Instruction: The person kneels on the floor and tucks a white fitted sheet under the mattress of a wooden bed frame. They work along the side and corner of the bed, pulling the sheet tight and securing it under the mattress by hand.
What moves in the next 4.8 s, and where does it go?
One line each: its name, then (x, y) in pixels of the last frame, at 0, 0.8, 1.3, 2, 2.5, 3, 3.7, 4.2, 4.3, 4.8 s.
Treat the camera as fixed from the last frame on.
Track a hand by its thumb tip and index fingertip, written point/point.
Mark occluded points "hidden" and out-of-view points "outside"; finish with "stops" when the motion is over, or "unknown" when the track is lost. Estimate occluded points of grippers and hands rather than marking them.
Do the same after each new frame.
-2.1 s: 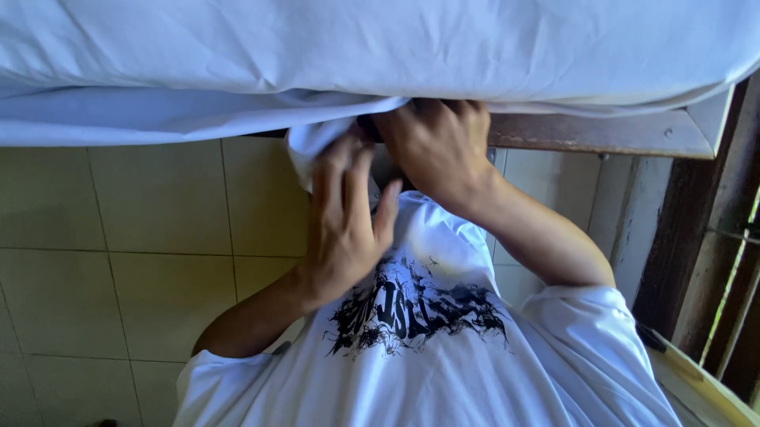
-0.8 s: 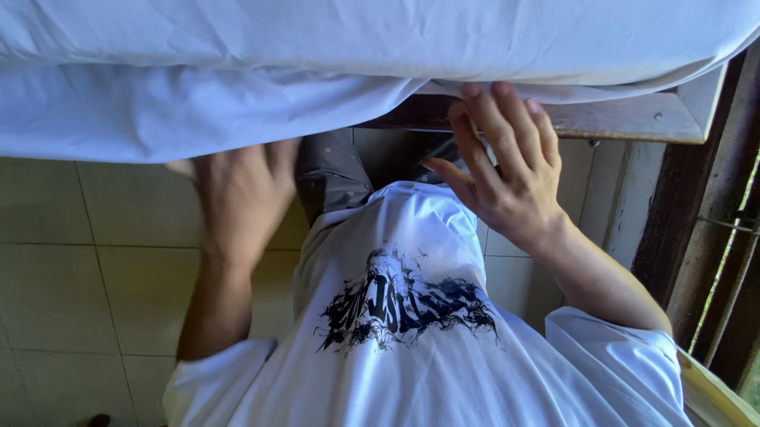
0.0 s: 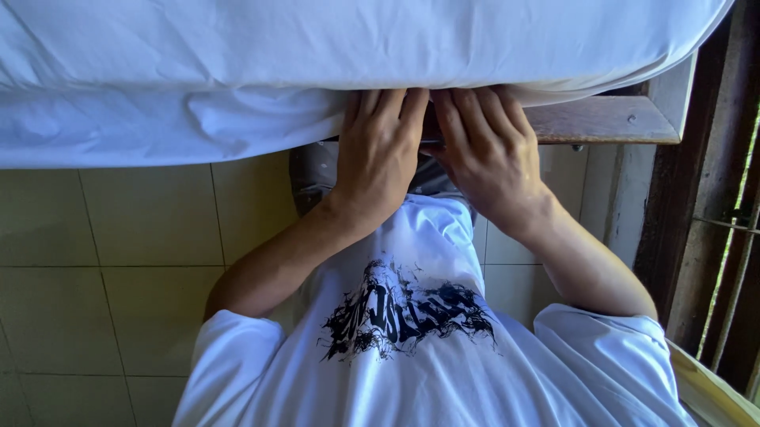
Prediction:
white fitted sheet: (344, 59) (351, 50) (343, 41) (326, 19) (341, 20) (345, 35) (477, 6) (428, 35) (418, 41) (295, 69)
left hand: (414, 105)/(428, 71) (437, 150)/(431, 100) (436, 114)/(438, 88) (395, 133)/(415, 122) (400, 130)/(427, 102) (439, 136)/(449, 102) (444, 134)/(459, 74) (349, 136)/(324, 73) (340, 134)/(314, 74) (289, 134)/(286, 101)
right hand: (414, 134)/(438, 84) (434, 116)/(447, 114) (450, 127)/(452, 99) (438, 126)/(454, 80) (467, 125)/(465, 99) (468, 106)/(472, 106) (459, 107)/(475, 103) (376, 153)/(388, 90) (367, 149)/(371, 87) (322, 142)/(313, 94)

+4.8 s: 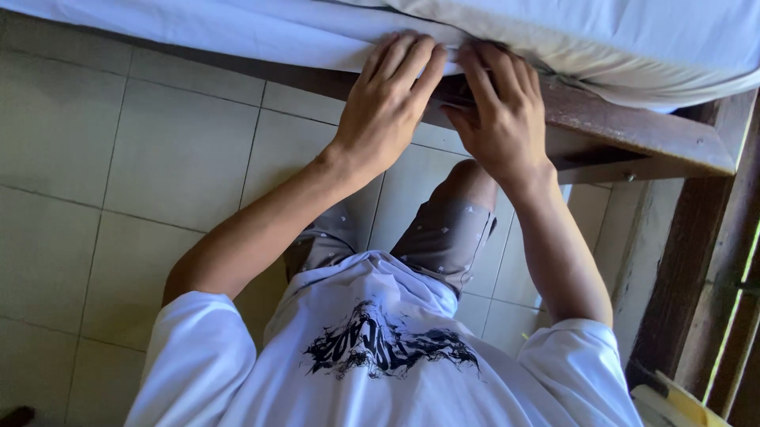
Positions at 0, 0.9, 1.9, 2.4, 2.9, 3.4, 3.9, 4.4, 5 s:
white fitted sheet: (463, 26) (343, 15) (473, 22) (451, 15) (309, 4) outside outside outside outside
left hand: (425, 80)/(442, 49) (431, 113)/(436, 56) (424, 95)/(437, 53) (381, 93)/(381, 51) (286, 53)/(284, 19) (301, 38)/(280, 1) (299, 78)/(292, 10) (286, 61)/outside (387, 99)/(392, 45)
right hand: (443, 101)/(466, 52) (444, 100)/(449, 55) (449, 108)/(458, 63) (413, 99)/(429, 50) (314, 62)/(315, 29) (311, 42)/(329, 12) (312, 56)/(349, 29) (296, 61)/outside (400, 99)/(435, 52)

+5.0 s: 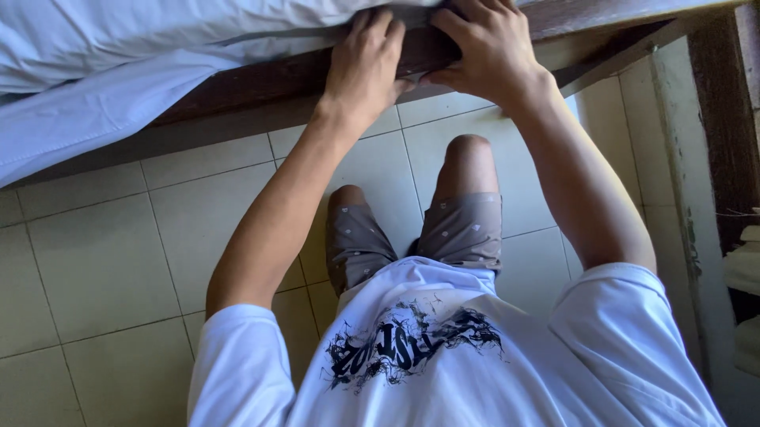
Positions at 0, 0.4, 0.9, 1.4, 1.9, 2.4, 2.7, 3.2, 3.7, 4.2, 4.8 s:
white fitted sheet: (160, 53) (189, 54) (233, 39) (251, 37) (341, 10) outside outside outside (44, 27) outside outside
left hand: (408, 87)/(394, 38) (401, 79)/(389, 39) (404, 83)/(405, 18) (445, 79)/(455, 20) (430, 74)/(460, 11) (446, 78)/(440, 23) (445, 75)/(429, 10) (332, 103)/(331, 47) (238, 121)/(222, 73) (267, 113)/(251, 65) (295, 104)/(261, 60)
right hand: (423, 79)/(437, 20) (450, 63)/(447, 30) (477, 59)/(499, 12) (463, 82)/(492, 17) (440, 77)/(481, 10) (445, 75)/(500, 23) (455, 65)/(486, 8) (454, 64)/(486, 5) (313, 106)/(295, 45) (291, 103)/(286, 49) (425, 76)/(445, 9)

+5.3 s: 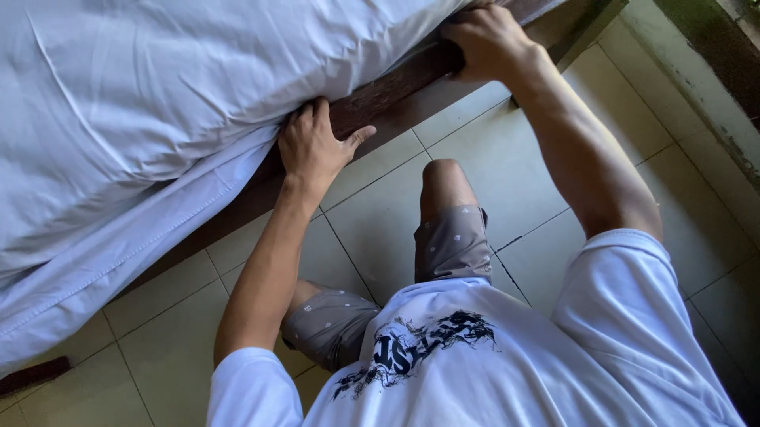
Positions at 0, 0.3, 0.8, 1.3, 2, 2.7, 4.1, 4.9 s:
white fitted sheet: (166, 107) (181, 105) (191, 105) (165, 125) (209, 112) (237, 113) (144, 176) (150, 169)
left hand: (377, 129)/(326, 109) (370, 106)/(325, 111) (362, 110)/(327, 117) (353, 140)/(310, 113) (349, 137)/(301, 108) (349, 140)/(306, 115) (193, 169)/(199, 173) (269, 197)/(218, 182)
right hand: (450, 77)/(447, 38) (429, 90)/(435, 51) (433, 90)/(441, 40) (359, 151)/(347, 88) (435, 56)/(452, 32) (421, 61)/(441, 45) (255, 140)/(248, 142) (268, 191)/(249, 147)

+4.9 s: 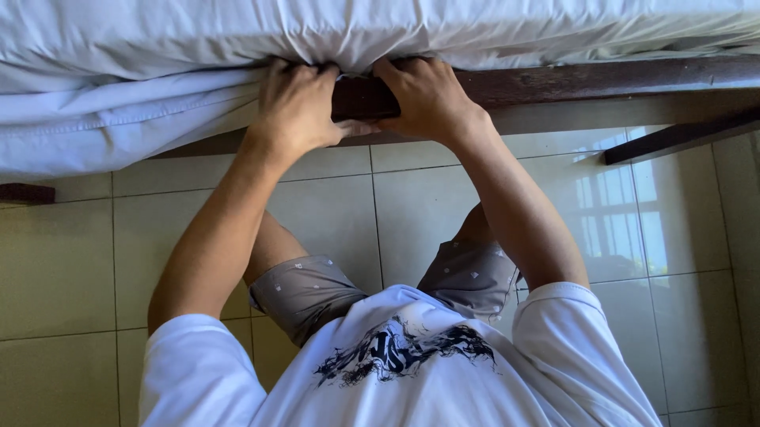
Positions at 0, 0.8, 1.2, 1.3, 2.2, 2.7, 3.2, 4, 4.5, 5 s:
white fitted sheet: (273, 42) (278, 32) (261, 41) (257, 43) (81, 74) (57, 71) (36, 57) (42, 46) (76, 34) (91, 26)
left hand: (374, 134)/(327, 91) (371, 136)/(351, 93) (369, 138)/(345, 95) (371, 133)/(346, 94) (222, 125)/(193, 84) (210, 119)/(184, 98) (172, 90)/(195, 70) (253, 150)/(224, 100) (251, 158)/(228, 110) (246, 137)/(243, 92)
right hand: (372, 127)/(382, 71) (373, 129)/(376, 80) (391, 129)/(379, 95) (389, 127)/(378, 94) (261, 92)/(252, 60) (258, 87)/(256, 81) (256, 84)/(247, 73) (238, 139)/(258, 97) (259, 149)/(256, 96) (255, 143)/(250, 88)

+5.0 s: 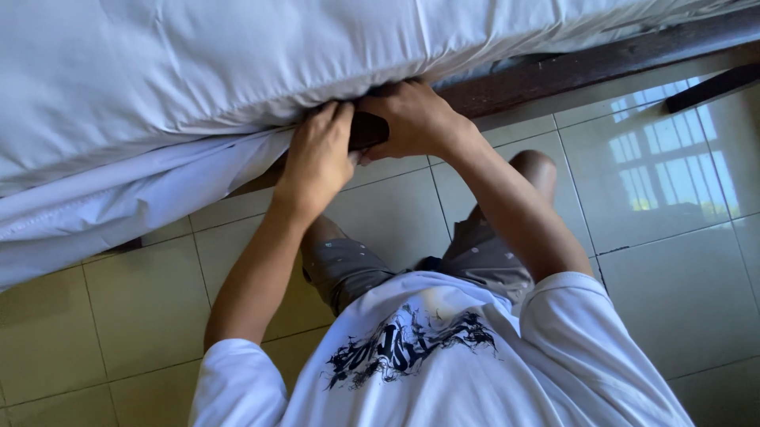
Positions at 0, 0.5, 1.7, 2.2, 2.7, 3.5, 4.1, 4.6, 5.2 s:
white fitted sheet: (220, 83) (244, 68) (326, 20) outside outside outside outside outside (118, 33)
left hand: (354, 157)/(350, 116) (370, 162)/(346, 130) (462, 136)/(444, 82) (459, 116)/(449, 87) (445, 123)/(443, 89) (455, 124)/(448, 89) (453, 135)/(433, 91) (364, 166)/(354, 116) (263, 195)/(250, 151)
right hand: (365, 162)/(355, 111) (375, 168)/(361, 116) (721, 9)/(725, 8) unknown

